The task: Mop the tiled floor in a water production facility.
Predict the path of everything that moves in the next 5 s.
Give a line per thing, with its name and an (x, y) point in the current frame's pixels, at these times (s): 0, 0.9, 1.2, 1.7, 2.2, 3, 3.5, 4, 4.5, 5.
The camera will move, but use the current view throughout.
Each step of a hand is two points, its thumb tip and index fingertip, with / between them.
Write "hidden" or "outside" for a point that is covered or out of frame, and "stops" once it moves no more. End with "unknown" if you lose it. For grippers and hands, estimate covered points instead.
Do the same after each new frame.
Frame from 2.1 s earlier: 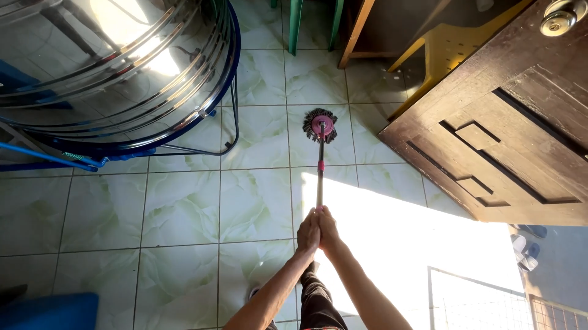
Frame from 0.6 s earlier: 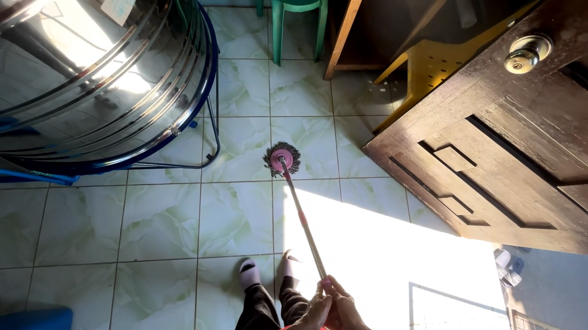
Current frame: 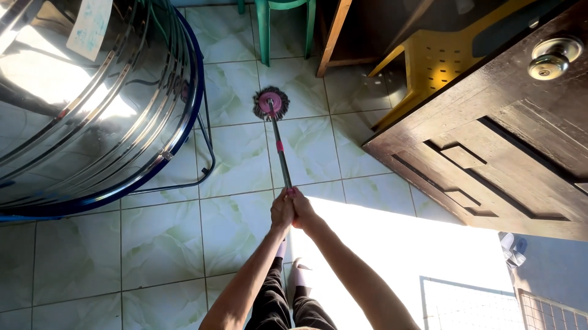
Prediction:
pink spin mop with metal handle: (279, 147) (273, 141) (272, 182) (259, 136) (239, 155) (286, 147) (303, 162) (320, 124) (344, 174) (350, 183)
left hand: (289, 193)/(292, 189) (280, 189)/(279, 181) (281, 250)/(281, 236) (270, 186)/(271, 178) (259, 208)/(258, 198) (292, 194)/(293, 190) (299, 223)/(301, 215) (315, 170)/(317, 165) (333, 228)/(338, 228) (332, 235)/(335, 232)
right hand: (291, 190)/(287, 190) (282, 184)/(280, 182) (283, 237)/(277, 235) (271, 180)/(268, 176) (261, 205)/(258, 196) (301, 198)/(294, 193) (306, 222)/(302, 216) (322, 172)/(319, 165) (340, 231)/(334, 223) (336, 239)/(329, 229)

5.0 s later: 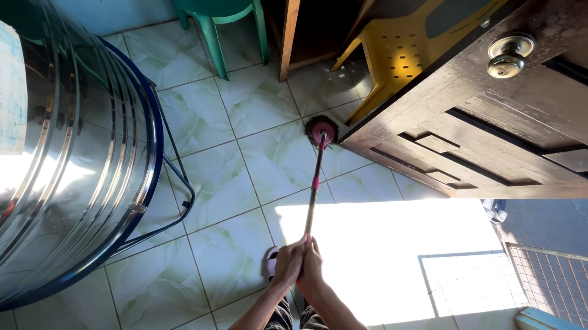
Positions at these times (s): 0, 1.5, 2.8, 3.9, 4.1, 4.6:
pink spin mop with metal handle: (315, 183) (310, 238) (231, 313) (236, 315) (227, 317) outside
left hand: (304, 240)/(308, 236) (295, 298)/(300, 304) outside outside outside outside
right hand: (310, 242)/(302, 233) (296, 276)/(288, 282) outside outside outside outside

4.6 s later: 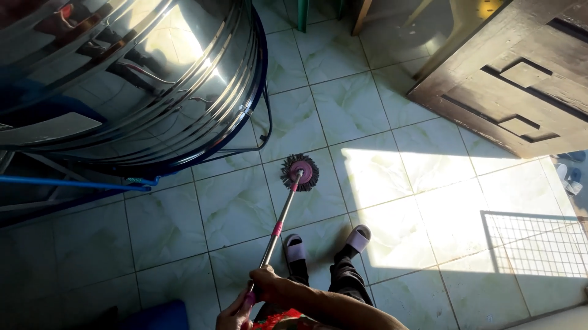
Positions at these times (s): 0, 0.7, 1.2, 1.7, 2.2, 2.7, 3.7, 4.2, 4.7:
pink spin mop with metal handle: (277, 228) (297, 238) (334, 207) (392, 185) (440, 166) (512, 179) (500, 176) (410, 183) (425, 194)
left hand: (255, 295)/(253, 280) (250, 298)/(249, 285) (299, 259)/(297, 239) (366, 231)/(360, 211) (424, 199)/(418, 187) (498, 207)/(491, 190) (479, 202)/(470, 195) (395, 232)/(386, 211) (406, 241)/(399, 221)
right hand: (273, 244)/(277, 242) (255, 271)/(254, 273) (295, 228)/(297, 232) (358, 208)/(355, 211) (406, 184)/(400, 188) (474, 195)/(465, 197) (459, 193)/(459, 192) (376, 205)/(373, 209) (396, 214)/(391, 218)

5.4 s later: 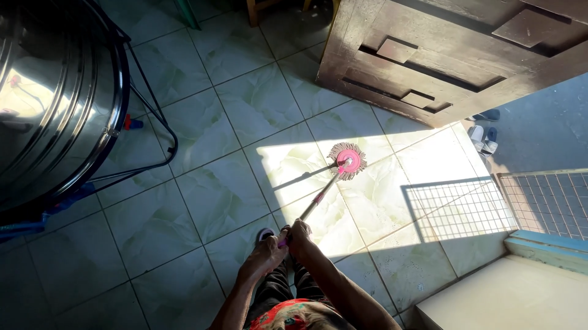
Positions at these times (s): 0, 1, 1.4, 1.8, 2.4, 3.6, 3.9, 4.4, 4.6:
pink spin mop with metal handle: (318, 199) (267, 253) (285, 206) (285, 237) (281, 198) (316, 255) (284, 235) (310, 252) (311, 250)
left hand: (286, 246)/(284, 229) outside/(236, 321) (285, 267)/(276, 264) outside/(302, 309) (331, 266)/(307, 255) (416, 278)/(418, 284) (355, 256)/(357, 263) (335, 272)/(340, 273) (355, 253)/(353, 251)
right hand: (295, 217)/(293, 222) (245, 296)/(246, 300) (284, 232)/(286, 238) (304, 277)/(297, 275) (307, 227)/(306, 218) (356, 262)/(349, 260) (315, 242)/(312, 243) (358, 271)/(358, 273) (377, 285)/(368, 279)

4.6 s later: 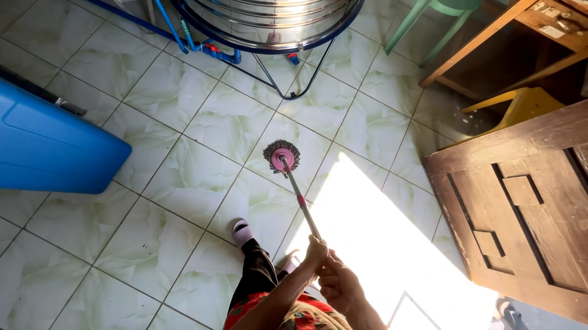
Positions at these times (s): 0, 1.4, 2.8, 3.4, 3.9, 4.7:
pink spin mop with metal handle: (301, 201) (280, 141) (219, 196) (150, 210) (174, 231) (168, 284)
left hand: (322, 239)/(321, 239) (298, 174)/(290, 171) (268, 203)/(266, 206) (196, 208)/(192, 214) (215, 254)/(204, 252) outside
right hand: (327, 257)/(325, 248) (299, 183)/(300, 188) (277, 216)/(275, 219) (198, 216)/(198, 218) (217, 264)/(217, 261) (157, 320)/outside

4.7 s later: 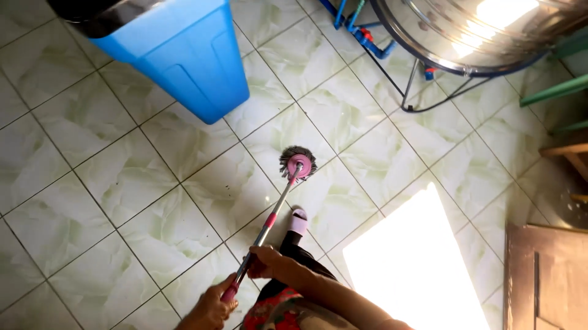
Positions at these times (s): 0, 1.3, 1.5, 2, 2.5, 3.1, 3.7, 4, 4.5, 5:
pink spin mop with metal handle: (270, 221) (252, 233) (291, 230) (329, 230) (364, 213) (368, 240) (359, 254) (391, 255) (402, 246) (434, 253)
left hand: (232, 280)/(229, 302) (183, 250)/(187, 247) (237, 240)/(241, 239) (274, 245)/(283, 242) (323, 233)/(324, 225) (326, 256)/(332, 248) (314, 261)/(323, 252) (353, 264)/(360, 258) (359, 254)/(362, 245) (401, 259)/(408, 250)
right hand: (249, 248)/(248, 256) (222, 235)/(219, 237) (265, 228)/(261, 230) (289, 238)/(283, 240) (328, 224)/(322, 226) (325, 243)/(316, 243) (314, 247)/(305, 245) (345, 249)/(336, 248) (353, 239)/(345, 238) (384, 243)/(379, 243)

